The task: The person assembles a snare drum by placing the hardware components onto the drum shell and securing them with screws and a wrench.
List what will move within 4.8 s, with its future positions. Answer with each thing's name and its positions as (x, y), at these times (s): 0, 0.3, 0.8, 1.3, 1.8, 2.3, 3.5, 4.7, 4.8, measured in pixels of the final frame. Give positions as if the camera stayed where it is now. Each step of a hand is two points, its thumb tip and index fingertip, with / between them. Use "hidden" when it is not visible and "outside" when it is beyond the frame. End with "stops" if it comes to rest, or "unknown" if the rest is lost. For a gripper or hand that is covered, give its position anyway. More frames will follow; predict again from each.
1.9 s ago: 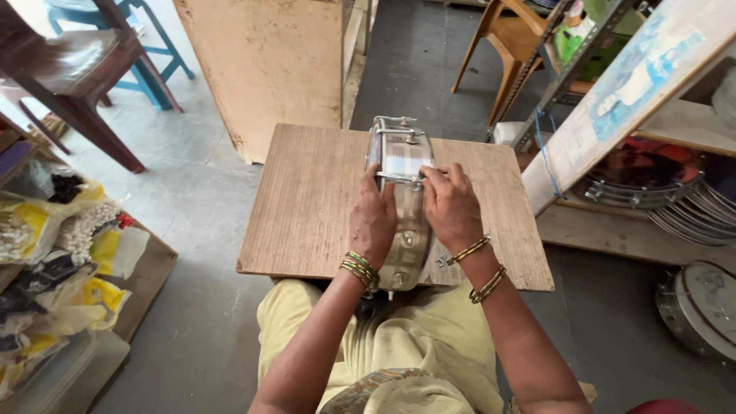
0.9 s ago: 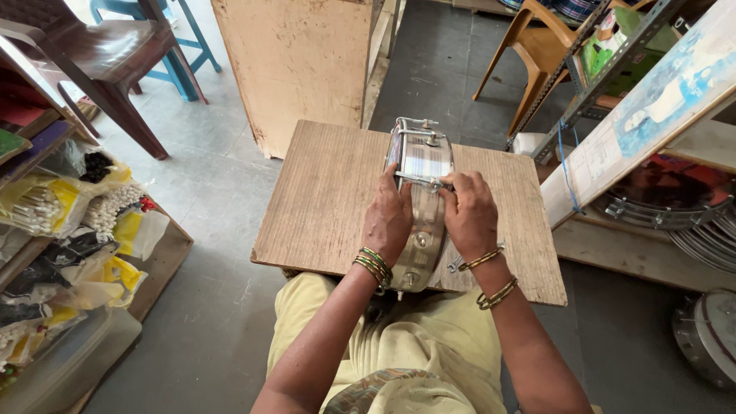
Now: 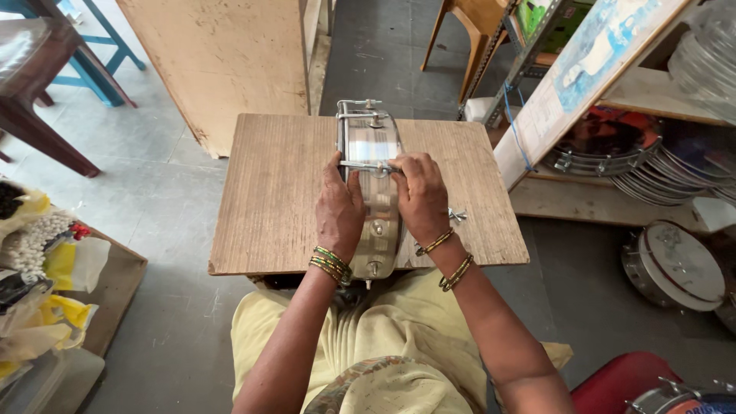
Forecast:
hooked metal tension rod: (365, 166) (364, 166) (365, 166) (368, 163) (369, 168) (360, 168) (352, 166) (351, 161) (347, 160)
left hand: (355, 173)/(338, 154) (353, 174)/(335, 153) (355, 172)/(337, 151) (358, 172)/(341, 151) (356, 173)/(338, 158) (348, 172)/(338, 169) (343, 173)/(325, 158) (363, 190)/(325, 153) (367, 197)/(324, 156)
right hand: (395, 173)/(395, 159) (394, 174)/(392, 159) (393, 173)/(393, 160) (398, 172)/(398, 160) (397, 176)/(400, 163) (390, 174)/(392, 159) (384, 172)/(385, 162) (344, 169)/(349, 161) (341, 171)/(347, 162)

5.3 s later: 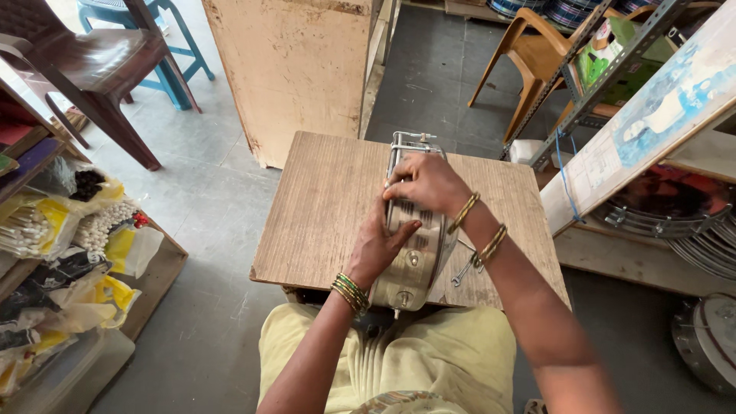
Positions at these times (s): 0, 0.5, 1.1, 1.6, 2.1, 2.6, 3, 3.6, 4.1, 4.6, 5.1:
metal snare drum: (414, 222) (415, 221) (417, 219) (433, 219) (422, 218) (420, 220) (422, 230) (419, 249) (413, 238) (410, 223) (415, 221)
hooked metal tension rod: (396, 184) (385, 170) (519, 221) hidden hidden hidden hidden hidden hidden hidden hidden
steel open-ended wrench: (463, 270) (463, 270) (463, 270) (463, 270) (456, 274) (449, 277) (448, 291) hidden hidden (459, 264) (507, 211)
left hand: (420, 224)/(389, 184) (408, 214)/(394, 187) (403, 199)/(389, 167) (421, 175)/(425, 147) (409, 178)/(413, 151) (416, 171)/(413, 138) (437, 165)/(432, 157) (420, 216)/(408, 209) (401, 228)/(392, 220) (398, 210)/(390, 205) (414, 164)/(402, 160)
right hand: (389, 196)/(391, 187) (376, 186)/(376, 176) (528, 193)/(520, 205) (498, 263)/(503, 258) (451, 278)/(465, 288) (449, 292)/(461, 292) (450, 296)/(453, 292) (417, 298)/(403, 303) (422, 283)/(407, 281) (457, 271)/(450, 273) (494, 220)/(487, 221)

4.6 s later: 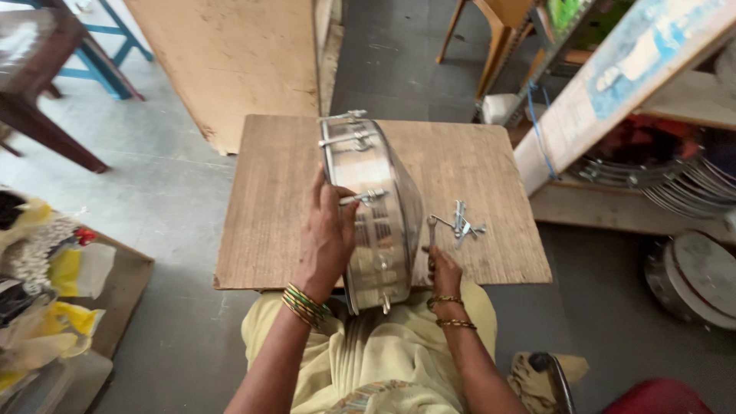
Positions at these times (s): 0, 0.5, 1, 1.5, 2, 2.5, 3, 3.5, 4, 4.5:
metal snare drum: (371, 214) (379, 208) (385, 205) (385, 205) (384, 208) (382, 212) (382, 212) (386, 212) (387, 210) (393, 210)
steel open-ended wrench: (432, 244) (473, 198) (461, 189) (444, 199) (429, 196) (410, 168) (396, 160) (414, 186) (414, 222) (462, 148)
left hand: (356, 201)/(347, 195) (371, 145)/(357, 140) (384, 141)/(373, 112) (384, 144)/(375, 116) (385, 145)/(376, 118) (391, 153)/(380, 121) (392, 155)/(378, 124) (391, 152)/(380, 124) (384, 153)/(376, 122) (387, 149)/(380, 118)
right hand: (433, 247)/(426, 249) (463, 199)/(456, 200) (465, 180)/(459, 183) (444, 181)/(437, 183) (437, 203)/(432, 191) (423, 174)/(426, 175) (379, 106)/(388, 120) (432, 164)/(418, 178) (409, 231)/(414, 230) (465, 119)/(464, 124)

